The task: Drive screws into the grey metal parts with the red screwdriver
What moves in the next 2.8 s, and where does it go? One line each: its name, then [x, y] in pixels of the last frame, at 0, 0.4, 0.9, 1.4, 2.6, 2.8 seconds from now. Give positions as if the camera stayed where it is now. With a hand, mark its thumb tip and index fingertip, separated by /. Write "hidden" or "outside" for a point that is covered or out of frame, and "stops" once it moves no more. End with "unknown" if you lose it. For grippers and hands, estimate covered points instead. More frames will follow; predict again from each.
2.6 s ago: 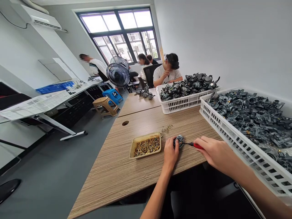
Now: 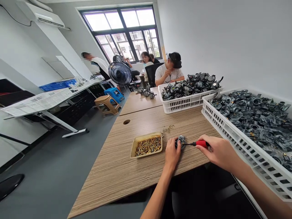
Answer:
red-handled screwdriver: [197, 144] [198, 142] [204, 136] [202, 136] [189, 152] [185, 153]
left hand: [179, 140]/[180, 139] [178, 140]/[180, 139] [177, 139]/[178, 136] [182, 143]/[181, 135] [183, 146]/[185, 140] [175, 141]/[176, 136]
right hand: [197, 145]/[202, 148] [198, 141]/[208, 147] [203, 135]/[207, 139] [201, 134]/[203, 138] [187, 151]/[190, 155] [184, 153]/[186, 156]

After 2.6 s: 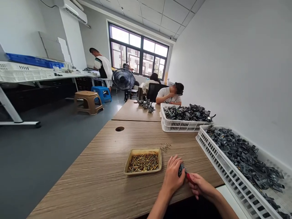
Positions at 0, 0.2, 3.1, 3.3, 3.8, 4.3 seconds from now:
red-handled screwdriver: [188, 176] [185, 177] hidden hidden outside [278, 192]
left hand: [182, 169]/[185, 162] [176, 162]/[178, 156] [178, 164]/[178, 161] [178, 164]/[178, 162] [178, 165]/[178, 163] [177, 165]/[178, 164]
right hand: [188, 174]/[187, 181] [186, 175]/[183, 181] outside outside outside [264, 189]/[267, 191]

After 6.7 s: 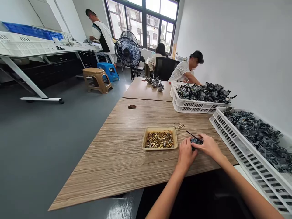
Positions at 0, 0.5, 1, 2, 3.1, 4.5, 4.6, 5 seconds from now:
red-handled screwdriver: [196, 137] [213, 145] stops
left hand: [194, 149]/[192, 138] [194, 147]/[191, 138] [192, 144]/[192, 135] [197, 150]/[200, 141] [187, 139]/[191, 137] [180, 143]/[184, 139] stops
right hand: [193, 142]/[197, 137] [210, 145]/[208, 147] [213, 145]/[209, 145] [214, 146]/[210, 146] [213, 145]/[209, 147] stops

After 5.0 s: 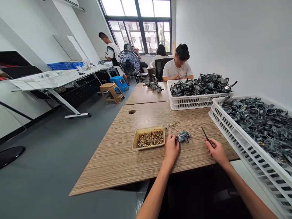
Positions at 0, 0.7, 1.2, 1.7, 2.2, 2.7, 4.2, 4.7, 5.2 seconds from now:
left hand: [176, 140]/[179, 137] [173, 140]/[177, 140] [175, 140]/[178, 140] [174, 140]/[178, 139] [173, 141]/[176, 140] [174, 138]/[177, 140] [187, 138]/[187, 140] [185, 137]/[186, 137] [185, 138]/[186, 136]

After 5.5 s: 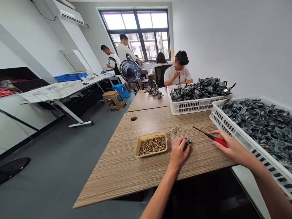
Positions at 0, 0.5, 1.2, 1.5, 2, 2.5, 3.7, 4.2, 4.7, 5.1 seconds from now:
red-handled screwdriver: [213, 137] [210, 145] [208, 146] [209, 147] [209, 147] [209, 146] [208, 146] stops
right hand: [213, 142]/[210, 137] [212, 147]/[209, 146] [209, 148]/[207, 148] [210, 148]/[207, 148] [210, 148]/[208, 148] [210, 148]/[208, 148] [210, 147]/[213, 149] [212, 150]/[211, 148] [210, 149]/[211, 148] [209, 147]/[213, 149]

